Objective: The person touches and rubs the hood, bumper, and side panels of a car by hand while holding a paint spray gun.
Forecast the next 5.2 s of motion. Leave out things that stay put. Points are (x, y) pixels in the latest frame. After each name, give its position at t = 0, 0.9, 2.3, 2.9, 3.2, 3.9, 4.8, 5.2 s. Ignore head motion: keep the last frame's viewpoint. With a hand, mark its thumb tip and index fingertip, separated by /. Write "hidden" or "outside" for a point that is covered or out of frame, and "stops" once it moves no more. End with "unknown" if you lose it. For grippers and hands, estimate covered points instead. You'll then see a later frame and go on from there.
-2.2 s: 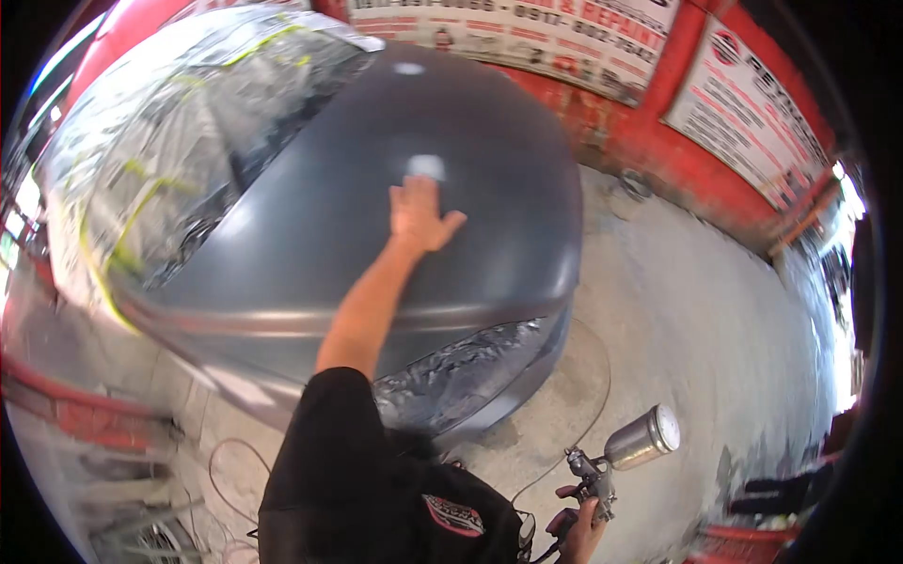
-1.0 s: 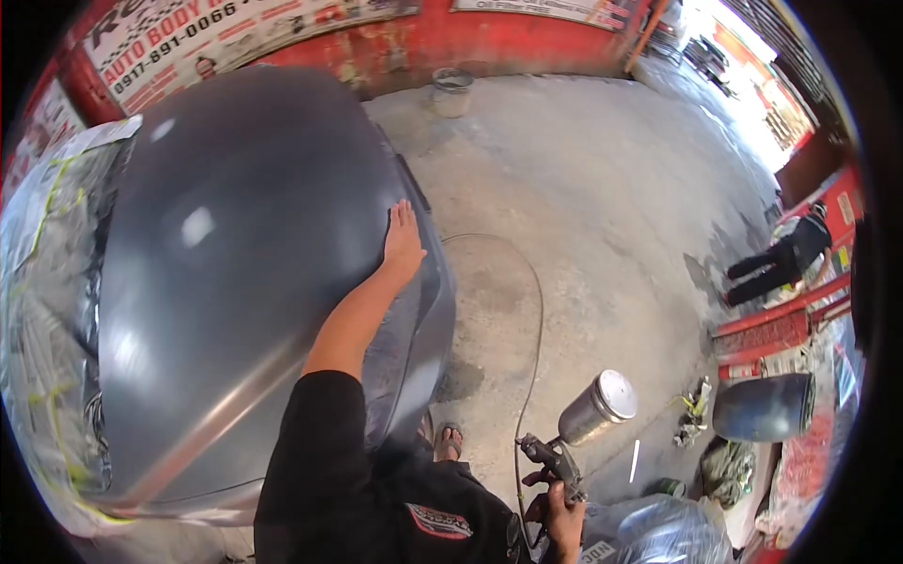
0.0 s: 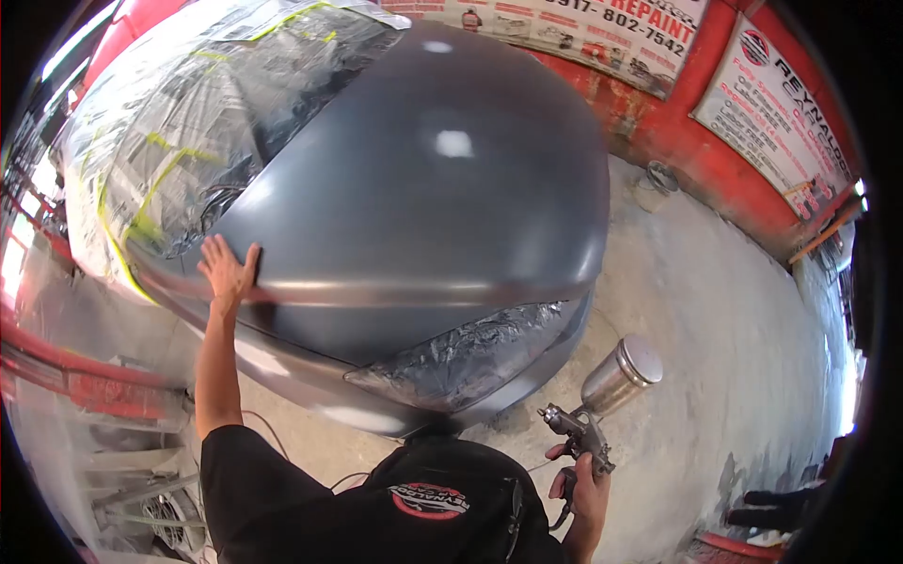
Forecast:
metal paint spray gun with cup: (598, 399) (620, 489) (630, 326) (649, 350) (656, 354) (597, 279) (628, 304) (605, 273)
left hand: (257, 248)/(218, 236) (550, 468)/(547, 467) (360, 134)/(318, 122) (610, 230)/(610, 201) (594, 351)/(600, 339) (257, 234)/(218, 227) (326, 166)/(292, 162) (286, 408)/(269, 413)
right hand: (589, 448)/(572, 433) (581, 516)/(565, 515) (624, 365)/(612, 360) (635, 379)/(622, 378) (642, 388)/(630, 383) (601, 323)/(583, 320) (626, 347)/(608, 337) (608, 315)/(594, 307)

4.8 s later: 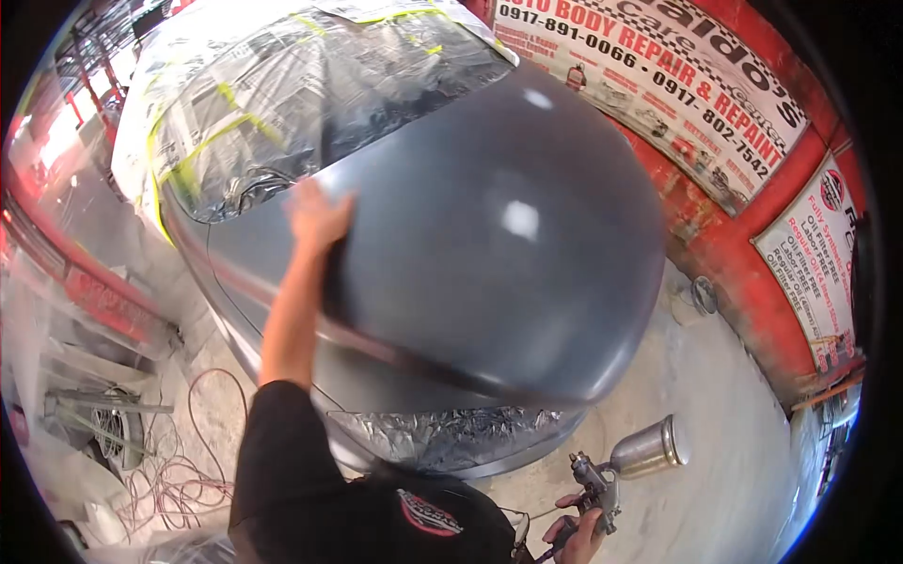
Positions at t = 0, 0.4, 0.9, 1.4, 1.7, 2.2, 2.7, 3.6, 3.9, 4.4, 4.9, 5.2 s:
metal paint spray gun with cup: (622, 461) (616, 421) (607, 400) (633, 431) (642, 417) (646, 437) (643, 477) (560, 437) (599, 441) (620, 467) (597, 510) (597, 499)
left hand: (385, 199)/(351, 179) (264, 409)/(246, 405) (275, 335)/(258, 311) (426, 167)/(392, 137) (530, 140)/(502, 117) (648, 330)/(660, 301) (510, 485)/(511, 481) (308, 238)/(274, 210) (427, 167)/(395, 136) (646, 316)/(654, 277) (563, 243)/(553, 201) (299, 234)/(271, 207)
right hand: (601, 503)/(590, 481) (599, 466)/(591, 445) (591, 451)/(574, 453) (618, 471)/(604, 461) (629, 448)/(610, 444) (637, 469)/(616, 463) (617, 510)/(603, 500) (533, 496)/(518, 480) (569, 487)/(565, 470) (595, 506)/(588, 496) (564, 548)/(566, 536) (561, 539)/(557, 516)

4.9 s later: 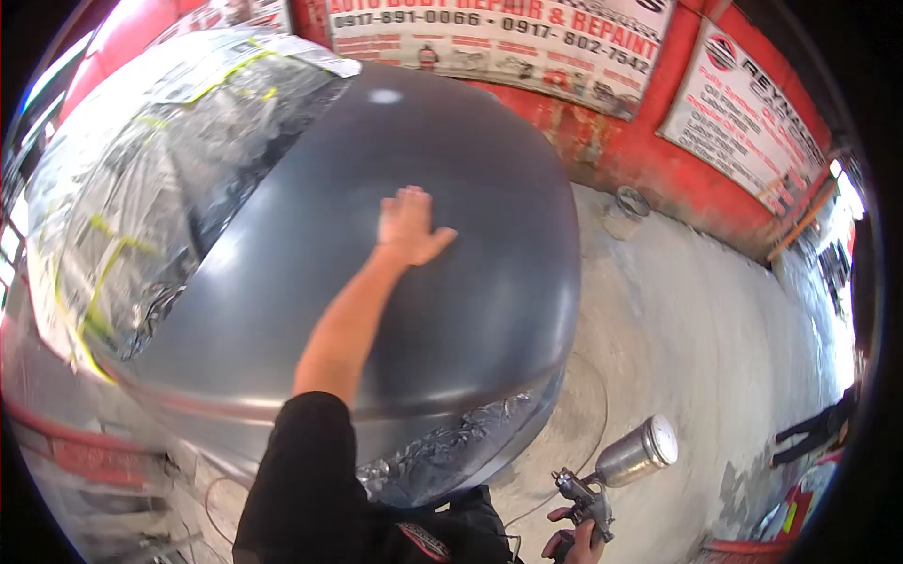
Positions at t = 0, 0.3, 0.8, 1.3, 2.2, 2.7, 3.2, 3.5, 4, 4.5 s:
metal paint spray gun with cup: (608, 471) (597, 469) (625, 464) (709, 386) (595, 286) (601, 247) (533, 225) (525, 197) (559, 157) (617, 169)
left hand: (449, 231)/(423, 194) (204, 337)/(171, 321) (446, 366)/(411, 304) (603, 361)/(596, 326) (558, 271)/(538, 239) (445, 243)/(395, 245) unknown
right hand: (590, 523)/(590, 506) (576, 522)/(566, 499) (607, 514)/(585, 502) (704, 426)/(686, 423) (630, 330)/(618, 291) (639, 289)/(622, 250) (581, 251)/(554, 222) (569, 229)/(545, 195) (582, 195)/(572, 168) (640, 205)/(631, 187)

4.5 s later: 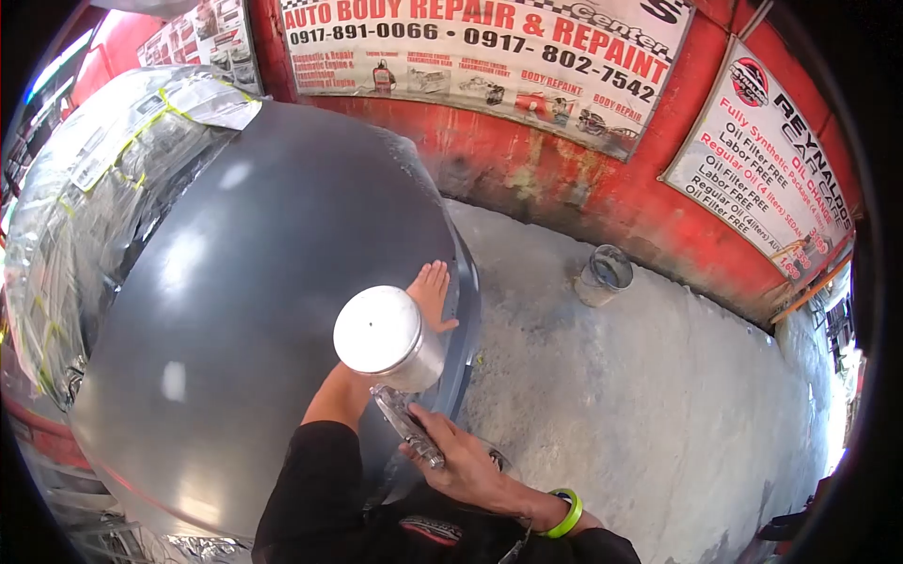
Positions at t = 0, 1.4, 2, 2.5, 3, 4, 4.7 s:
metal paint spray gun with cup: (399, 368) (304, 344) (365, 274) (525, 282) (573, 323) (325, 333) (471, 312)
left hand: (455, 321)/(443, 271) (155, 302)/(126, 307) (315, 184)/(285, 162) (459, 320)/(452, 270) (490, 470)/(503, 481) (167, 266)/(138, 262) (446, 326)/(444, 276)
right hand: (405, 450)/(414, 406) (330, 403)/(315, 362) (349, 337)/(353, 303) (482, 350)/(497, 325) (545, 391)/(547, 369) (327, 394)/(326, 348) (444, 383)/(456, 356)

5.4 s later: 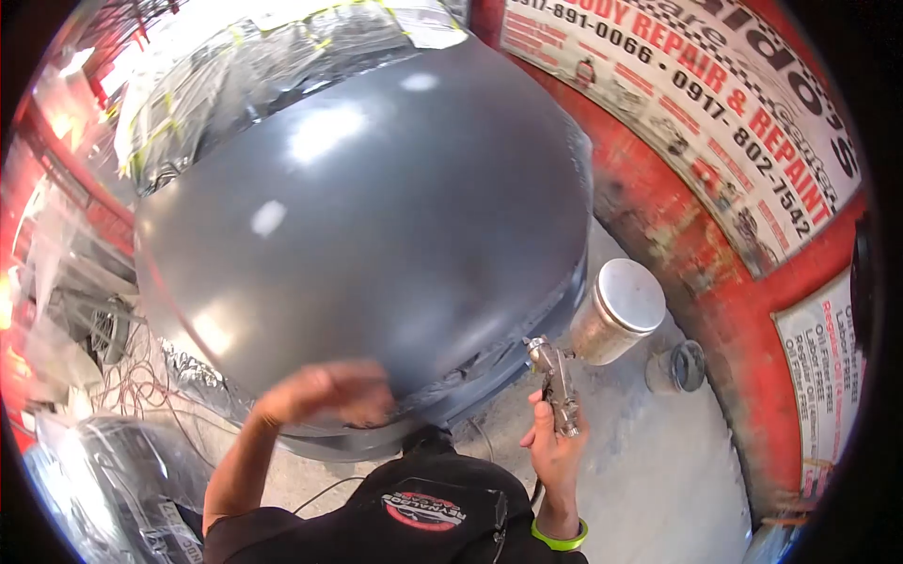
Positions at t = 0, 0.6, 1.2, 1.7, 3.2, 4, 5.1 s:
metal paint spray gun with cup: (590, 343) (406, 331) (619, 385) (429, 305) (584, 253) (661, 348) (668, 328)
left hand: (326, 375)/(378, 375) (348, 227)/(318, 183) (525, 456)/(529, 447) (221, 301)/(186, 296) (553, 203)/(550, 159) (528, 444)/(530, 462) (589, 287)/(595, 249)
right hand: (541, 403)/(539, 395) (399, 402)/(414, 364) (558, 434)/(565, 425) (424, 380)/(435, 340) (529, 288)/(548, 277) (616, 392)/(620, 382) (644, 375)/(651, 358)

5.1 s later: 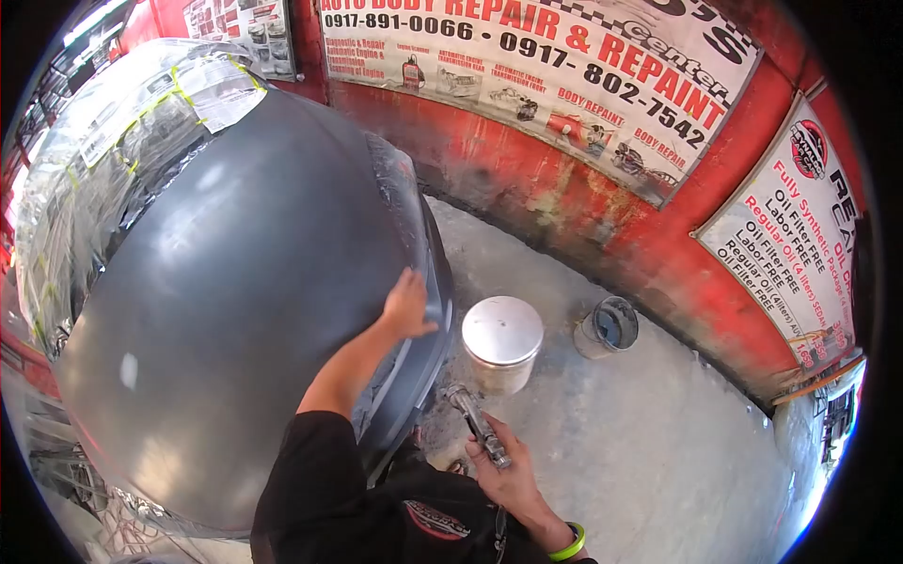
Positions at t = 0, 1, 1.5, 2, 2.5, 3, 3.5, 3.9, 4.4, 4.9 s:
metal paint spray gun with cup: (494, 376) (268, 292) (339, 214) (406, 231) (535, 283) (440, 275) (271, 235) (303, 186) (370, 156) (471, 206)
left hand: (432, 323)/(426, 281) (183, 209)/(155, 211) (307, 181)/(289, 150) (398, 268)/(393, 220) (469, 417)/(465, 412) (294, 359)/(284, 351) (197, 220)/(166, 222) (257, 136)/(232, 129) (348, 169)/(335, 143) (446, 317)/(434, 290)
right hand: (466, 446)/(481, 416) (303, 337)/(290, 294) (313, 264)/(328, 238) (371, 296)/(388, 273) (508, 343)/(507, 338) (457, 352)/(453, 316) (317, 273)/(299, 235) (316, 221)/(312, 192) (356, 202)/(366, 186) (471, 258)/(474, 243)

